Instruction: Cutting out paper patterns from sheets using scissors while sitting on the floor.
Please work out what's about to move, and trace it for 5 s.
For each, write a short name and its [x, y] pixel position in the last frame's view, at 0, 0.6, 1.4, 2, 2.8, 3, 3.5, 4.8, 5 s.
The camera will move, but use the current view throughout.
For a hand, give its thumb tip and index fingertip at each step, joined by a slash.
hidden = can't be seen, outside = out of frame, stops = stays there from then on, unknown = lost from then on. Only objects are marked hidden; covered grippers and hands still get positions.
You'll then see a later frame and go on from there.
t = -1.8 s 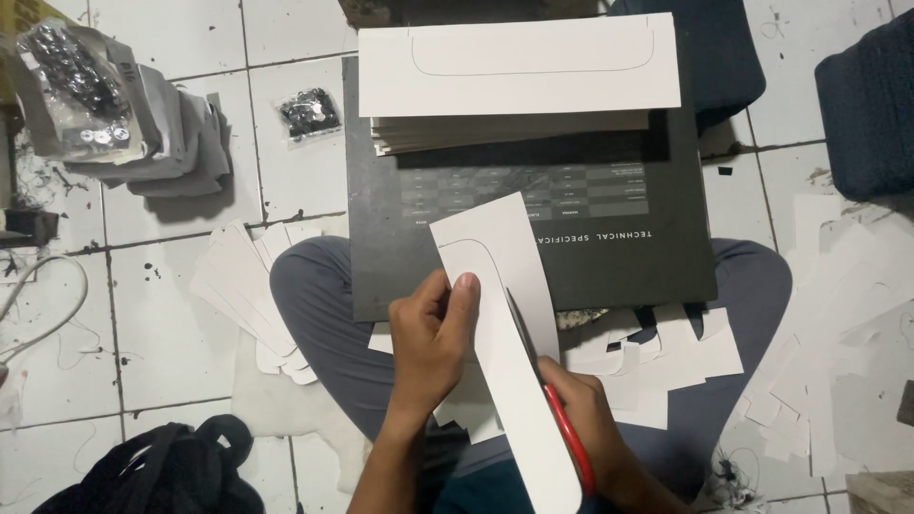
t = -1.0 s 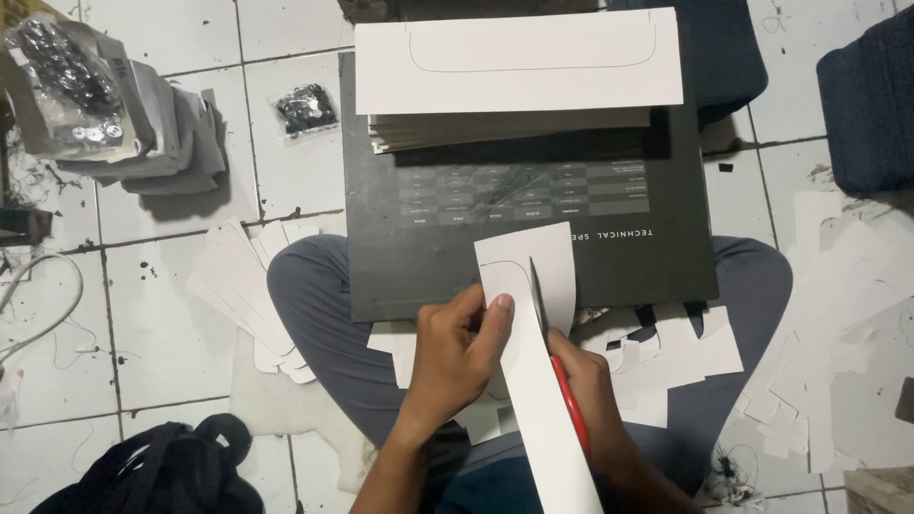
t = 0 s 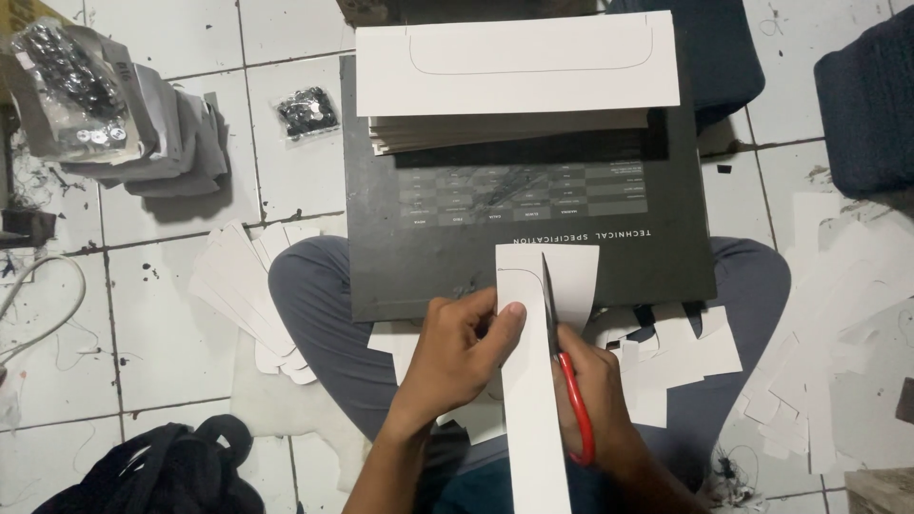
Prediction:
scissors with red and yellow handles: [561, 357] [561, 357] [592, 347] [586, 336] [577, 337] [576, 337] [578, 340] [572, 345] [569, 349]
white paper sheet with traced pattern: [531, 374] [514, 374] [541, 347] [507, 340] [499, 377] [496, 381] [482, 376] [445, 351] [430, 330]
left hand: [520, 312]/[509, 347] [518, 316]/[506, 346] [548, 367]/[546, 320] [510, 349]/[525, 355] [534, 324]/[550, 330] [534, 324]/[549, 340] [535, 321]/[540, 351] [517, 306]/[510, 336] [511, 299]/[510, 325]
right hand: [549, 359]/[533, 347] [544, 354]/[534, 367] [575, 345]/[553, 334] [576, 321]/[552, 335] [571, 329]/[541, 346] [566, 334]/[542, 351] [570, 335]/[545, 355] [567, 335]/[532, 339] [560, 340]/[529, 344]

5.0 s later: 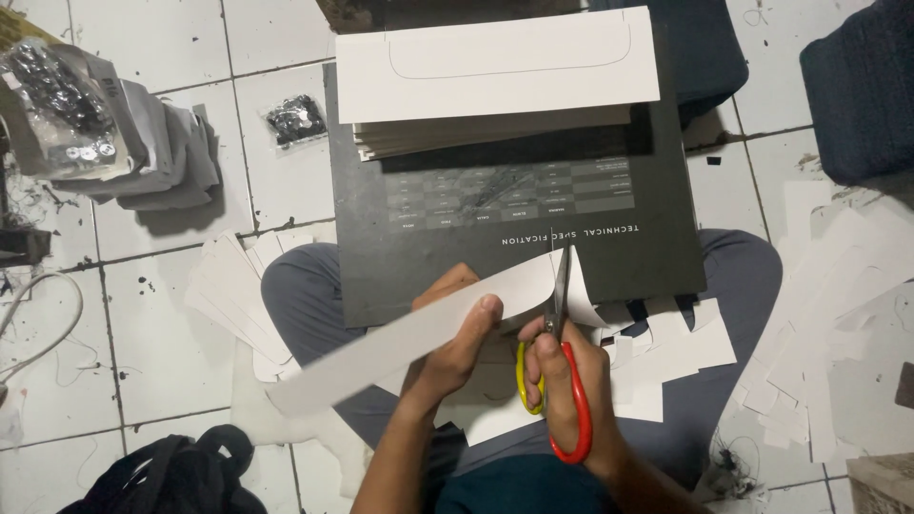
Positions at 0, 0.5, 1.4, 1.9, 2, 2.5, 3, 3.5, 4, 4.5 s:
scissors with red and yellow handles: [557, 347] [554, 351] [553, 352] [551, 355] [551, 355] [551, 358] [565, 350] [470, 370] [502, 356] [571, 350]
white paper sheet with traced pattern: [417, 334] [421, 379] [404, 366] [393, 357] [389, 354] [386, 340] [399, 313] [273, 326] [239, 314] [239, 314]
left hand: [496, 300]/[497, 325] [524, 303]/[522, 330] [525, 303]/[526, 333] [518, 304]/[515, 333] [516, 303]/[511, 332] [510, 300]/[510, 325] [510, 345]/[507, 344] [289, 366]/[324, 373] [326, 350]/[321, 337] [485, 364]/[461, 330]
right hand: [547, 339]/[518, 343] [544, 346]/[520, 357] [541, 348]/[520, 362] [539, 349]/[518, 363] [538, 350]/[517, 362] [540, 351]/[517, 361] [542, 342]/[532, 340] [445, 372]/[439, 372] [480, 357]/[471, 355] [547, 349]/[537, 336]

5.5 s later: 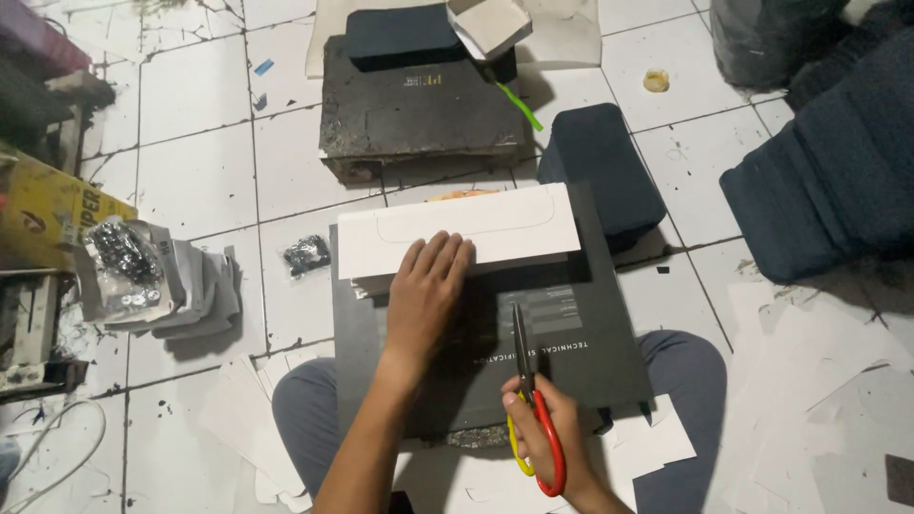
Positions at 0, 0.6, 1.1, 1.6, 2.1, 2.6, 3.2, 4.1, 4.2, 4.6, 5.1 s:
scissors with red and yellow handles: [528, 397] [548, 392] [574, 369] [532, 394] [564, 374] [520, 408] [596, 362] [608, 357] [610, 356] [589, 368] [528, 410]
white paper sheet with traced pattern: [456, 231] [445, 225] [392, 425] [363, 370] [405, 341] [397, 337] [436, 338] [471, 319] [478, 316] [401, 372] [406, 378]
white paper sheet with traced pattern: hidden hidden hidden hidden hidden [475, 334] [436, 340] [392, 346] [392, 340] [406, 296] [406, 296]
left hand: [463, 274]/[464, 237] [445, 271]/[459, 244] [397, 403]/[382, 370] [382, 359]/[395, 326] [444, 354]/[460, 381] [448, 344]/[464, 375] [465, 343]/[482, 383] [470, 340]/[515, 377] [493, 351]/[519, 370] [467, 356]/[490, 388] [480, 389]/[475, 360]
right hand: [509, 402]/[503, 400] [527, 392]/[515, 388] [568, 365]/[548, 353] [514, 392]/[505, 395] [560, 359]/[547, 352] [505, 404]/[490, 392] [576, 350]/[574, 337] [587, 344]/[587, 341] [591, 343]/[590, 345] [572, 360]/[564, 353] [509, 411]/[497, 400]

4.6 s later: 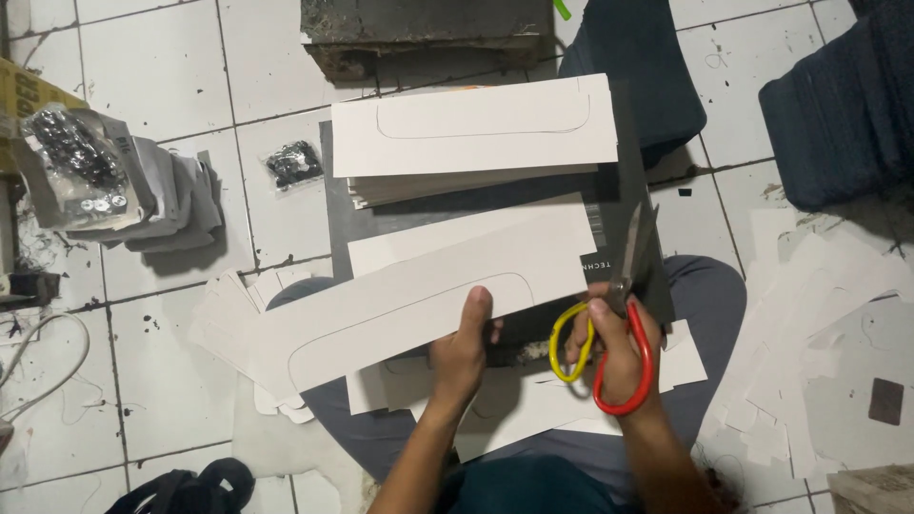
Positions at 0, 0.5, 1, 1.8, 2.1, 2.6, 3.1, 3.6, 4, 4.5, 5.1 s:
scissors with red and yellow handles: [617, 311] [549, 353] [549, 351] [549, 353] [547, 353] [544, 354] [524, 357] [528, 348] [523, 352] [521, 353] [521, 359]
white paper sheet with traced pattern: [407, 304] [411, 310] [408, 314] [400, 314] [395, 312] [391, 305] [408, 264] [405, 250] [393, 245] [393, 228] [393, 216]
left hand: [482, 292]/[503, 325] [494, 327]/[488, 296] [482, 309]/[497, 312] [484, 311]/[493, 303] [482, 308]/[490, 306] [475, 299]/[486, 306] [477, 293]/[494, 342] [488, 298]/[480, 346] [485, 300]/[477, 348] [480, 297]/[470, 346] [472, 298]/[464, 340]
right hand: [600, 303]/[588, 293] [530, 354]/[513, 340] [533, 353]/[514, 339] [537, 353]/[520, 353] [536, 354]/[519, 360] [532, 354]/[518, 368] [510, 352]/[492, 363] [524, 341]/[499, 355] [516, 345]/[497, 365] [514, 346]/[494, 359] [513, 353]/[494, 368]

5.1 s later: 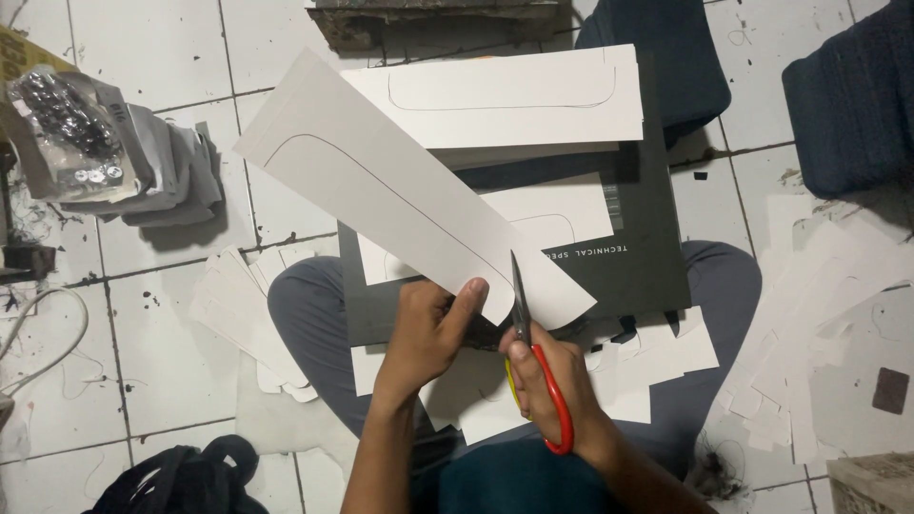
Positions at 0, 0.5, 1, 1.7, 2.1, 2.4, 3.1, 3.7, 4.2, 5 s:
scissors with red and yellow handles: [528, 348] [526, 352] [525, 356] [519, 363] [517, 364] [516, 365] [515, 367] [526, 354] [526, 355] [523, 367]
white paper sheet with traced pattern: [400, 200] [410, 195] [424, 196] [436, 199] [436, 202] [436, 205] [444, 208] [470, 228] [472, 229] [460, 247]
left hand: [481, 286]/[471, 329] [482, 291]/[466, 329] [482, 294]/[468, 336] [471, 302]/[452, 334] [470, 306]/[441, 336] [467, 305]/[446, 335] [437, 262]/[430, 297] [472, 284]/[453, 322] [472, 288]/[455, 323] [452, 270]/[444, 300]
right hand: [521, 342]/[500, 356] [515, 350]/[496, 359] [517, 353]/[497, 364] [507, 362]/[496, 377] [507, 364]/[498, 380] [504, 363]/[500, 380] [504, 366]/[499, 385] [513, 362]/[502, 364] [512, 358]/[509, 365] [505, 377]/[500, 375]

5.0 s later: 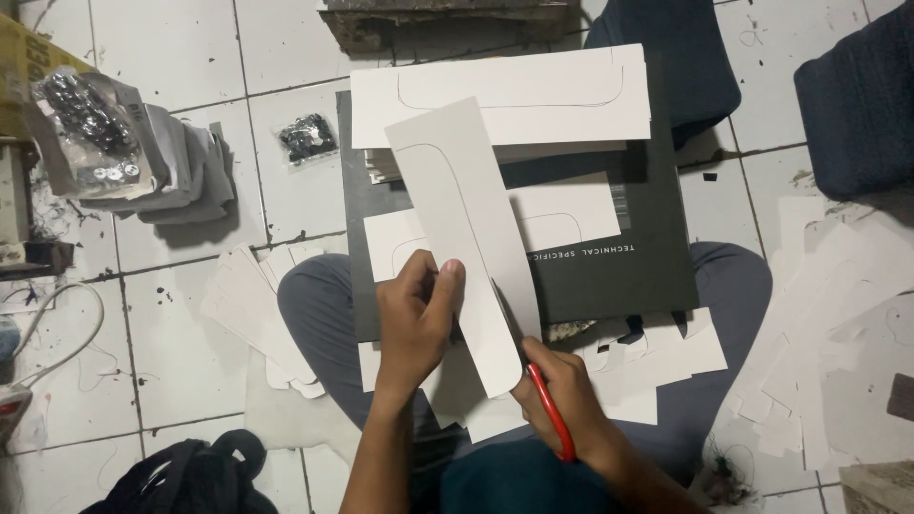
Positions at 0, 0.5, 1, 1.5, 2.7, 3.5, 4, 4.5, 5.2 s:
scissors with red and yellow handles: [528, 366] [536, 355] [534, 358] [533, 361] [525, 368] [538, 351] [542, 344] stops
white paper sheet with traced pattern: [466, 244] [486, 260] [485, 265] [495, 302] [487, 324] [515, 356] [521, 362] [514, 371] [481, 346]
left hand: [457, 267]/[448, 296] [476, 282]/[467, 314] [471, 285]/[465, 318] [473, 277]/[458, 314] [453, 262]/[444, 302] [490, 290]/[483, 323] [497, 293]/[488, 329] [503, 302]/[494, 332] [479, 283]/[471, 312]
right hand: [509, 375]/[505, 373] [522, 361]/[513, 358] [517, 363]/[512, 366] [509, 363]/[504, 359] [501, 376]/[501, 375] [513, 355]/[507, 348] [520, 346]/[512, 335] [533, 338]/[519, 332] [531, 338]/[513, 341]

